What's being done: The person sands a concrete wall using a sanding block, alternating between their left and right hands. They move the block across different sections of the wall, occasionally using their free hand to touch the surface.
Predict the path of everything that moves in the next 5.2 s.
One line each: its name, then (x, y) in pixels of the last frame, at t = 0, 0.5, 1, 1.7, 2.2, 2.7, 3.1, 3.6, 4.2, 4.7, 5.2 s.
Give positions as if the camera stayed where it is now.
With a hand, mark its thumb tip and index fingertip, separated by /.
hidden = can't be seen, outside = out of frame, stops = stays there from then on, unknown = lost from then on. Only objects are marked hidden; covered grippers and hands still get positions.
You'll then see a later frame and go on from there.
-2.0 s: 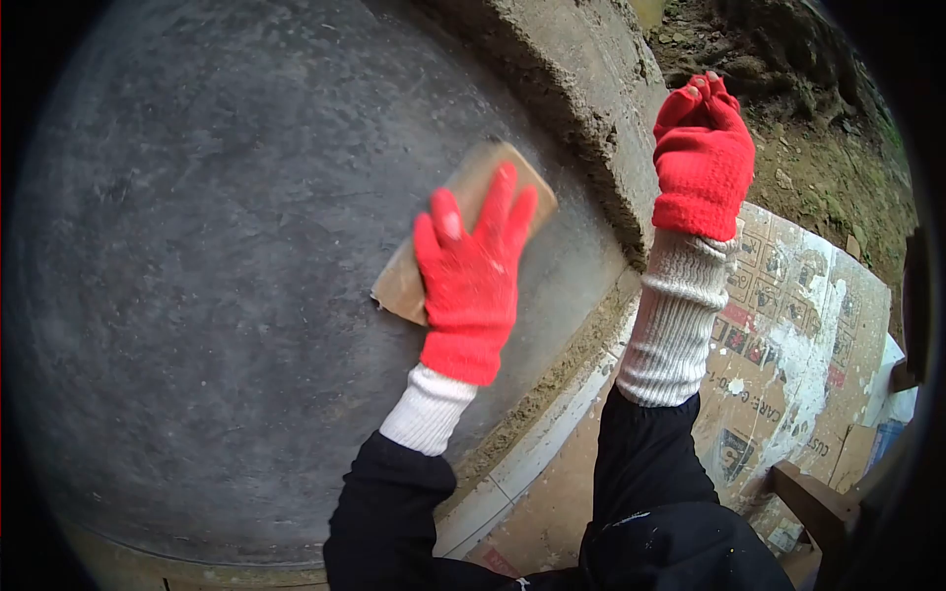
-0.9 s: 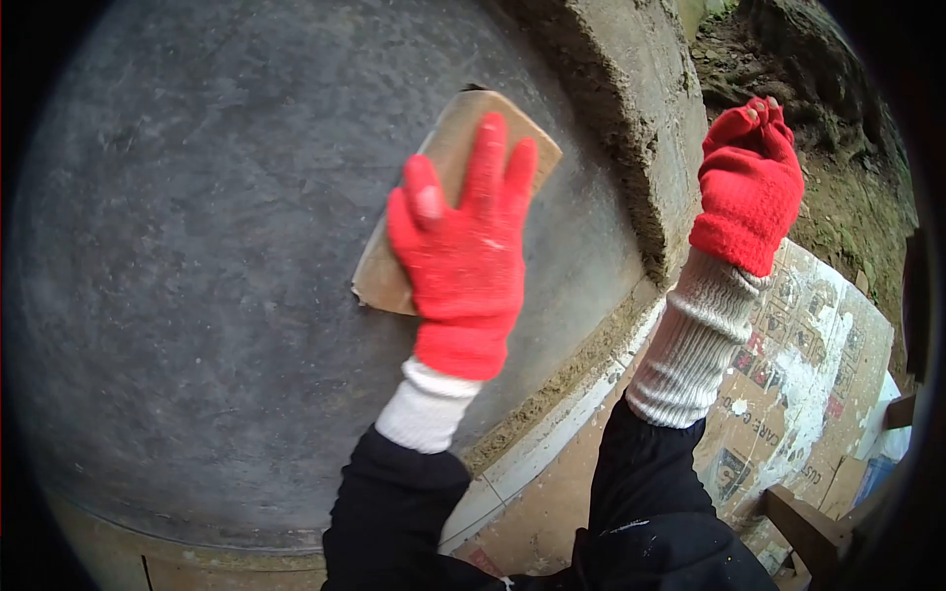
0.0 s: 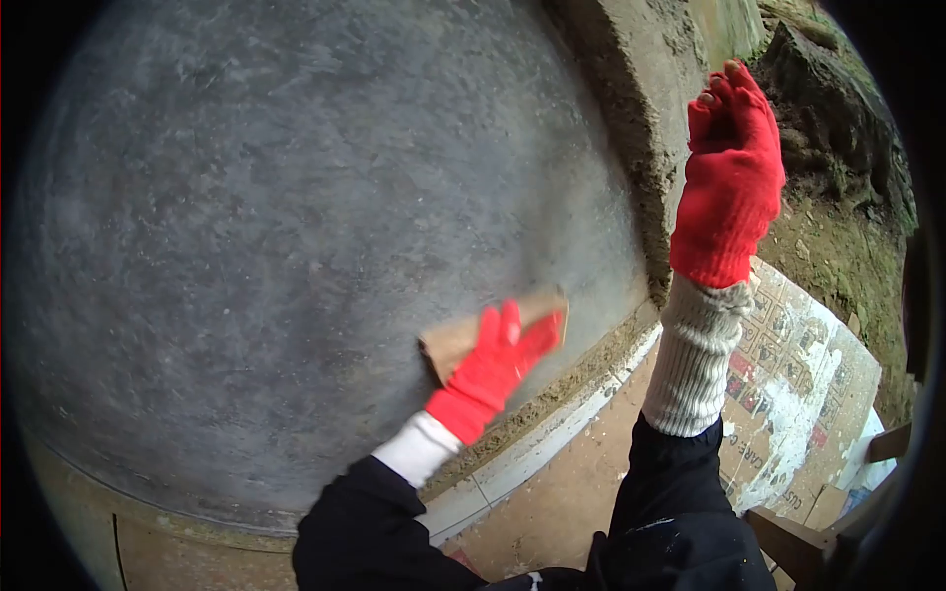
wooden sanding block: (494, 334) (373, 317) (506, 150) (403, 309) (580, 259) (563, 242) (546, 156) (552, 154) (548, 146) (551, 145) (578, 205)
left hand: (526, 341)/(535, 319) (427, 339)/(434, 297) (207, 339)/(169, 309) (237, 342)/(221, 301) (236, 343)/(221, 302) (236, 341)/(221, 305) (232, 343)/(218, 302) (231, 342)/(214, 299) unknown
right hand: (741, 95)/(734, 69) (448, 336)/(386, 262) (463, 206)/(513, 138) (424, 332)/(385, 300) (549, 283)/(602, 223) (545, 282)/(570, 200) (529, 203)/(569, 128) (536, 213)/(572, 142) (538, 213)/(571, 139) (533, 203)/(573, 121) (556, 258)/(588, 192)

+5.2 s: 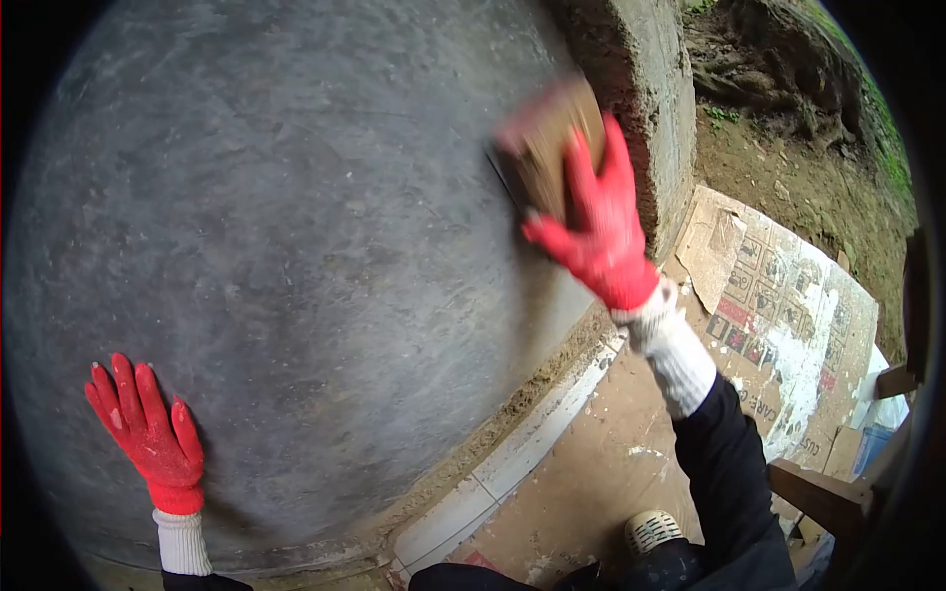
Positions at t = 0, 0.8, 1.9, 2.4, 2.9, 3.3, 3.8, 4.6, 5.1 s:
wooden sanding block: (554, 158) (531, 110) (524, 132) (521, 166) (580, 264) (569, 214) (520, 101) (549, 312) (517, 302)
right hand: (534, 227)/(565, 140) (520, 186)/(554, 92) (516, 201)/(549, 107) (494, 213)/(530, 132) (551, 284)/(586, 230) (538, 252)/(570, 185) (495, 142)/(525, 53) (530, 334)/(546, 301) (501, 326)/(511, 297)

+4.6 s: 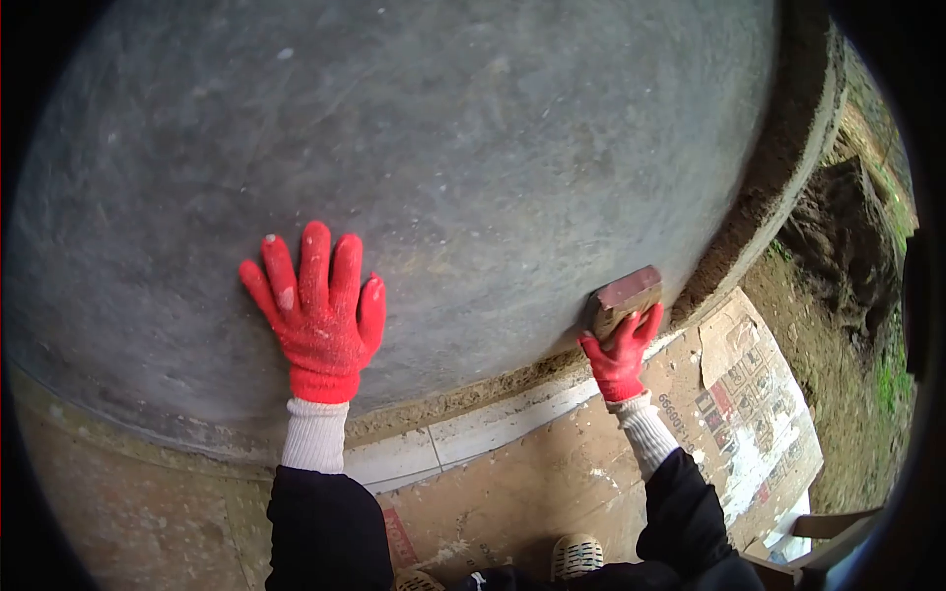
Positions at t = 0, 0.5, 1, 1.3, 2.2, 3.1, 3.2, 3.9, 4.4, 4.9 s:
wooden sanding block: (624, 307) (630, 279) (639, 218) (593, 300) (583, 206) (555, 263) (555, 203) (541, 289) (522, 260) (505, 218)
left hand: (369, 274)/(342, 230) (369, 272)/(345, 229) (370, 274)/(347, 232) (372, 278)/(349, 240) (215, 315)/(209, 311) (148, 331)/(152, 302) (148, 333)/(155, 299) (136, 340)/(141, 306) (129, 339)/(130, 318) (116, 344)/(119, 322)
right hand: (584, 319)/(640, 294) (586, 295)/(646, 270) (583, 249)/(657, 213) (551, 324)/(595, 300) (519, 253)/(586, 199) (503, 299)/(554, 258) (497, 260)/(568, 202) (497, 319)/(543, 288) (479, 298)/(534, 254) (470, 258)/(528, 201)

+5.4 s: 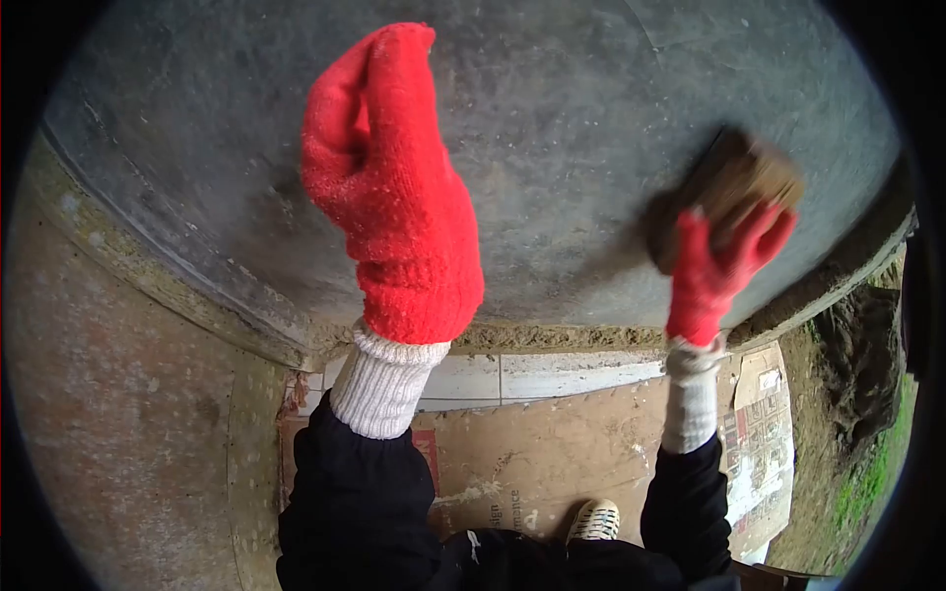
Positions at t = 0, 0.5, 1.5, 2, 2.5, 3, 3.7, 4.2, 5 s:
wooden sanding block: (727, 201) (656, 281) (595, 308) (640, 188) (666, 102) (561, 93) (555, 74) (430, 44) (435, 290)
left hand: (404, 41)/(399, 29) (339, 63)/(347, 47) (220, 102)/(234, 91) (204, 103)/(221, 91) (200, 73)/(222, 60) (135, 140)/(153, 110) (282, 298)/(289, 278) (299, 301)/(304, 288) (264, 317)/(265, 308)
right hand: (679, 218)/(759, 198) (616, 290)/(680, 276) (573, 305)/(622, 288) (584, 201)/(656, 165) (606, 117)/(688, 40) (541, 144)/(508, 73) (526, 117)/(497, 39) (432, 98)/(372, 24) (426, 309)/(392, 301)

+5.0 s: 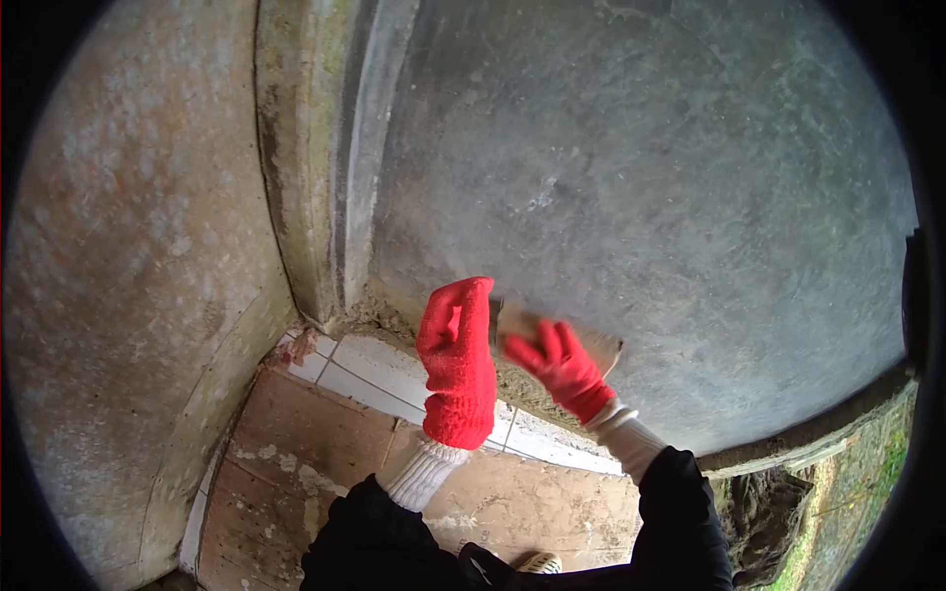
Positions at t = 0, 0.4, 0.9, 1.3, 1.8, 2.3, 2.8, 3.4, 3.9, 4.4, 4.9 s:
wooden sanding block: (559, 340) (619, 242) (643, 180) (557, 191) (479, 228) (454, 260) (456, 296) (537, 263) (617, 345) (695, 344) (778, 371)
left hand: (479, 288)/(481, 278) (450, 284)/(451, 272) (426, 284)/(427, 271) (412, 291)/(415, 280) (455, 321)/(457, 308) (432, 325)/(433, 312) (425, 322)/(431, 311) (463, 330)/(473, 315) (539, 339)/(544, 318) (728, 336)/(732, 307) (788, 341)/(825, 321)
right hand: (532, 349)/(519, 329) (592, 262)/(597, 220) (597, 205)/(599, 141) (521, 226)/(507, 179) (463, 260)/(427, 224) (433, 283)/(408, 254) (443, 297)/(408, 280) (516, 277)/(495, 247) (605, 352)/(597, 342) (676, 358)/(689, 337) (762, 380)/(791, 366)

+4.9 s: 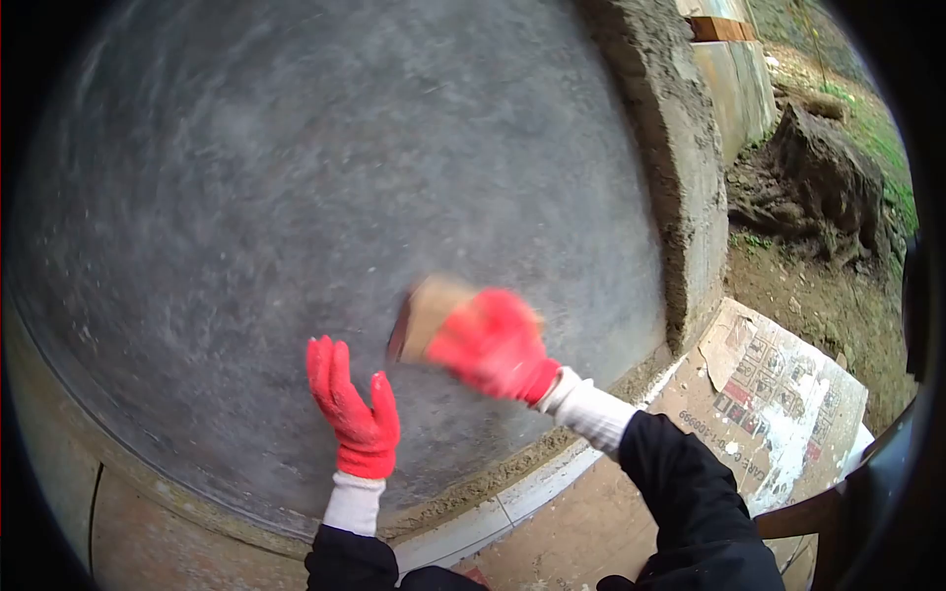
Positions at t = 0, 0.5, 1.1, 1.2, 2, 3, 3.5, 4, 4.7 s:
wooden sanding block: (464, 327) (554, 253) (474, 303) (494, 267) (595, 246) (618, 246) (570, 259) (554, 271) (591, 290)
left hand: (375, 370)/(338, 338) (361, 309)/(334, 269) (362, 311)/(336, 275) (358, 311)/(334, 274) (354, 312)/(338, 273) stops
right hand: (476, 345)/(452, 317) (544, 291)/(552, 254) (476, 334)/(450, 308) (490, 307)/(475, 268) (565, 272)/(590, 236) (580, 272)/(610, 231) (557, 297)/(571, 254) (544, 316)/(541, 279) (573, 328)/(583, 285)

